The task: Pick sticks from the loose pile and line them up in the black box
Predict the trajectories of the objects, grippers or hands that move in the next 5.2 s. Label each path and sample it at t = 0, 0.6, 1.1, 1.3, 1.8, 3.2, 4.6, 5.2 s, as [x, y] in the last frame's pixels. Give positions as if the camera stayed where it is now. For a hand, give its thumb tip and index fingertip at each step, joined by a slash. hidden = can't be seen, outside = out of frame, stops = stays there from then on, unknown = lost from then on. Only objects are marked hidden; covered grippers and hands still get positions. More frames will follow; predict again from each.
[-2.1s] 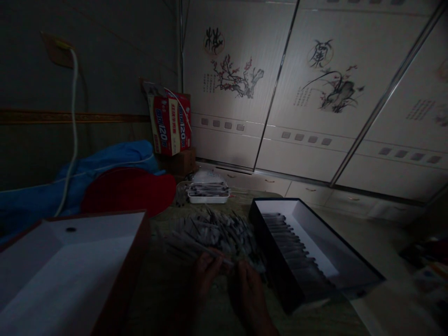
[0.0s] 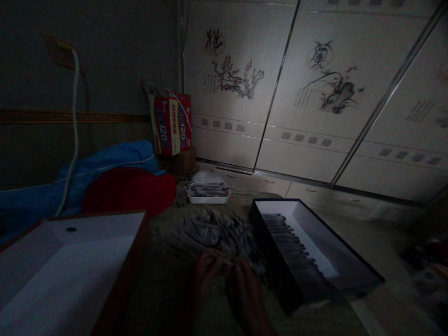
dark stick in clear sleeve: [223, 260] [223, 260] [224, 261] [254, 248] [261, 248] [227, 259] [219, 269] [219, 273]
left hand: [223, 257]/[221, 256] [223, 257]/[221, 257] [228, 265]/[226, 262] [226, 263]/[227, 258] unknown
right hand: [232, 281]/[232, 271] [230, 282]/[230, 278] [232, 276]/[231, 257] [252, 263]/[249, 255] [261, 263]/[255, 258] [240, 274]/[233, 270] [224, 282]/[219, 289] [228, 276]/[225, 295]

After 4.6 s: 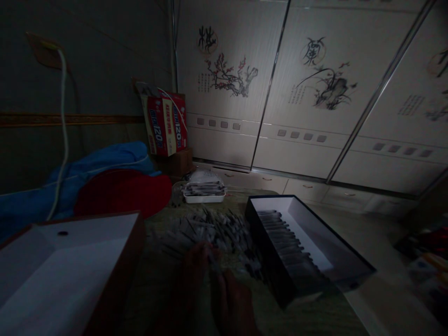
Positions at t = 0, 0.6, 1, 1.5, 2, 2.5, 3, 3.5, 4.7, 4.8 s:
dark stick in clear sleeve: [214, 267] [213, 271] [251, 244] [280, 224] [275, 224] hidden hidden hidden hidden hidden
left hand: [209, 246]/[212, 247] [210, 243]/[213, 249] [201, 248]/[203, 241] [202, 249]/[205, 244] [201, 249]/[205, 243] [191, 249]/[194, 243] [186, 247]/[189, 243] [186, 246]/[191, 243] [192, 244]/[193, 254] [192, 244]/[193, 253]
right hand: [219, 280]/[215, 287] [222, 273]/[220, 293] [253, 254]/[247, 251] [295, 225]/[291, 228] [285, 227]/[282, 228] [251, 253]/[244, 254] [215, 270]/[208, 265] [236, 257]/[231, 254] [225, 240]/[221, 238] [224, 234]/[220, 233]

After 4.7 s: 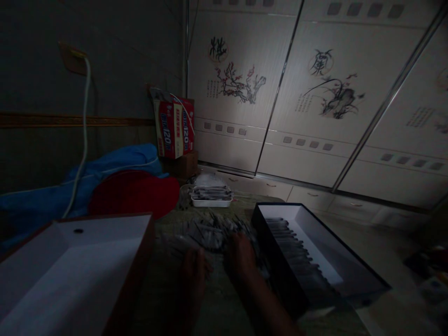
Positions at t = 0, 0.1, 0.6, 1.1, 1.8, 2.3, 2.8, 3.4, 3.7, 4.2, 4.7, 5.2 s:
dark stick in clear sleeve: hidden hidden [233, 243] [232, 255] [231, 260] [234, 254] [232, 255] [234, 260] [232, 263] stops
left hand: [203, 248]/[203, 258] [203, 247]/[203, 257] [203, 246]/[201, 253] [201, 250]/[197, 249] [221, 254]/[220, 255] [210, 253]/[209, 251] [213, 252]/[212, 252] [220, 254]/[219, 254] [222, 256]/[223, 257] [225, 259]/[225, 260] [227, 260]/[226, 261] [229, 262]/[228, 263]
right hand: [234, 245]/[229, 243] [232, 239]/[228, 238] [240, 254]/[237, 253] [252, 265]/[249, 265] [244, 269]/[236, 271] [252, 270]/[243, 262] [254, 269]/[243, 264] [245, 268]/[243, 265] [242, 269]/[238, 270] [239, 273]/[236, 271] [237, 271]/[236, 268] [246, 266]/[240, 274]

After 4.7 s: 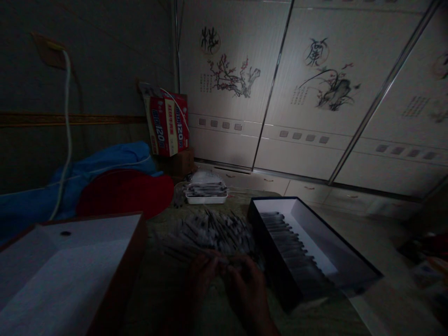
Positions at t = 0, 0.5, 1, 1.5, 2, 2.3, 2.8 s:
right hand: [230, 268]/[229, 265] [239, 262]/[233, 270] [231, 269]/[225, 272] [232, 267]/[227, 278] [231, 266]/[229, 279] [227, 271]/[226, 273] [228, 268]/[227, 278]

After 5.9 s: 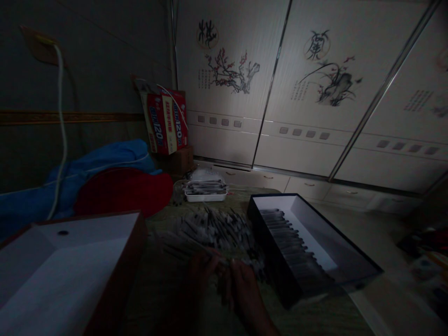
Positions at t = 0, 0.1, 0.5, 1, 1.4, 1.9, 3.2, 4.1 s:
dark stick in clear sleeve: [220, 259] [218, 257] [217, 258] [217, 259] [217, 258] [218, 258] [253, 245] [223, 255]
left hand: [218, 255]/[219, 257] [218, 254]/[218, 256] [218, 256]/[218, 257] [216, 253]/[217, 256] [216, 255]/[217, 257] [216, 254]/[217, 257] [227, 271]/[236, 270] [202, 243]/[206, 243]

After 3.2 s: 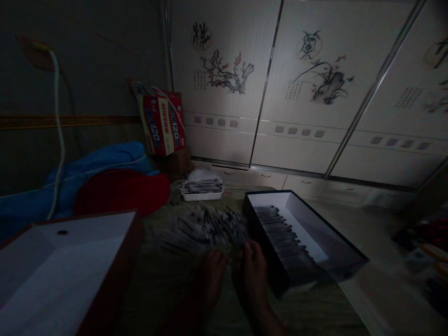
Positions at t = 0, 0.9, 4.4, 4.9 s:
dark stick in clear sleeve: [246, 240] [216, 249] [262, 217] [277, 226]
left hand: [222, 265]/[230, 264] [196, 239]/[201, 239] [200, 245]/[204, 242] [199, 245]/[205, 242]
right hand: [247, 244]/[243, 243] [228, 256]/[226, 257] [268, 227]/[259, 231] [294, 224]/[289, 228]

